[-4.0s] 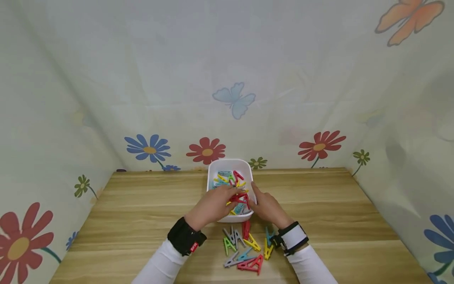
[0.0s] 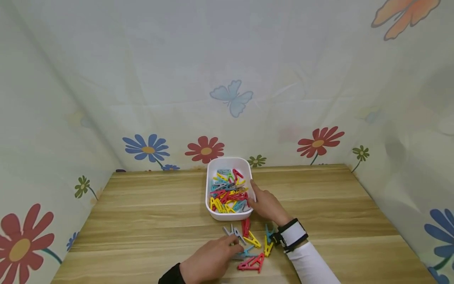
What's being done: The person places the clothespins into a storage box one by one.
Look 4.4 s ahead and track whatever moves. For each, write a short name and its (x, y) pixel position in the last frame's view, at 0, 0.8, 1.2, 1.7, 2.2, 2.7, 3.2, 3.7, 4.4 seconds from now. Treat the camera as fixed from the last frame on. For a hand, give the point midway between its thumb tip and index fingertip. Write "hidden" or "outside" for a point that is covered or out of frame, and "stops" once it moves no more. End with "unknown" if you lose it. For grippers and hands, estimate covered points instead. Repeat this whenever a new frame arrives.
gray clothespin: (239, 256) (233, 275) outside stops
red clothespin: (258, 261) (258, 261) (258, 261) (258, 261) (258, 261) (258, 261) (258, 261) (254, 261) (248, 261)
left hand: (241, 254) (233, 203) (230, 196) (223, 187) (217, 188) stops
right hand: (252, 188) (252, 188) (252, 187) (252, 187) (252, 187) (257, 191) (247, 242) (247, 251) (251, 253)

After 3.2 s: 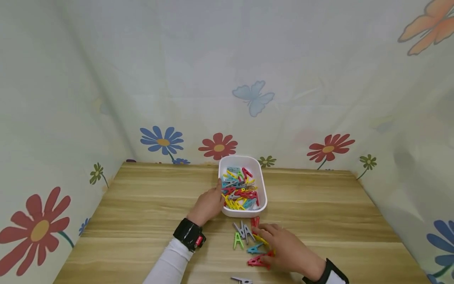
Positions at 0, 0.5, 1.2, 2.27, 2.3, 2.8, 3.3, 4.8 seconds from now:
red clothespin: (267, 260) (264, 258) (258, 258) (256, 238) (256, 237) (256, 198) (247, 174) (246, 174)
right hand: (258, 239) (258, 248) (262, 250) (262, 240) (262, 239) (263, 201) (255, 175) (259, 219)

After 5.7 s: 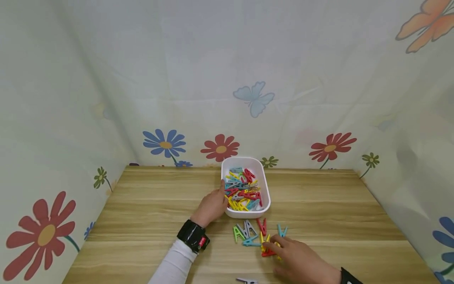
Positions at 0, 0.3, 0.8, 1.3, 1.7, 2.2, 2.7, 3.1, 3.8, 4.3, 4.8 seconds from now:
red clothespin: (267, 253) (267, 253) (267, 256) (271, 265) (271, 265) (270, 264) (267, 260) (267, 247) (261, 199) (248, 176) (246, 174)
right hand: (269, 255) (269, 256) (269, 258) (272, 259) (272, 261) (272, 261) (269, 259) (270, 243) (266, 197) (255, 175) (249, 167)

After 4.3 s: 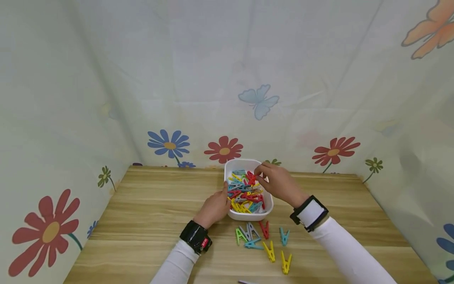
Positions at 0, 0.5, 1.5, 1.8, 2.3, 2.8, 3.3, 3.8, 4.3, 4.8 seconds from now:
gray clothespin: (244, 282) (244, 282) (244, 282) (244, 282) (244, 282) (246, 278) (247, 274) (262, 217) (260, 176) (251, 168)
right hand: (258, 177) (253, 169) (248, 196) (244, 228) (242, 274) outside (251, 276) (260, 217) (261, 176) (251, 169)

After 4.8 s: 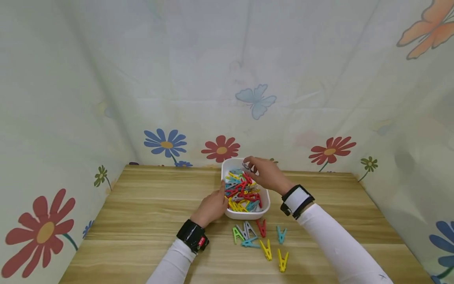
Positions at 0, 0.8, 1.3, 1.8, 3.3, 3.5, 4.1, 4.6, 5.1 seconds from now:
blue clothespin: (281, 235) (281, 235) (281, 235) (281, 235) hidden hidden hidden hidden (266, 203)
right hand: (248, 169) (255, 177) (274, 201) (278, 229) (277, 255) (277, 255) (276, 250) (275, 229) (265, 203)

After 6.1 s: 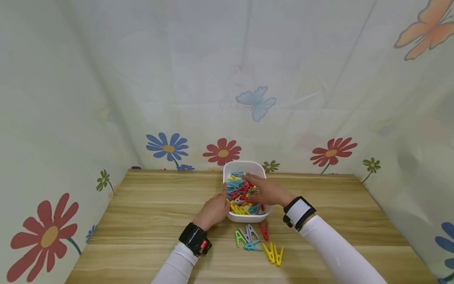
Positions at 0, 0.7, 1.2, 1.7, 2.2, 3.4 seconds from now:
right hand: (248, 186) (241, 225) (250, 249) (260, 241) (261, 243) (262, 225)

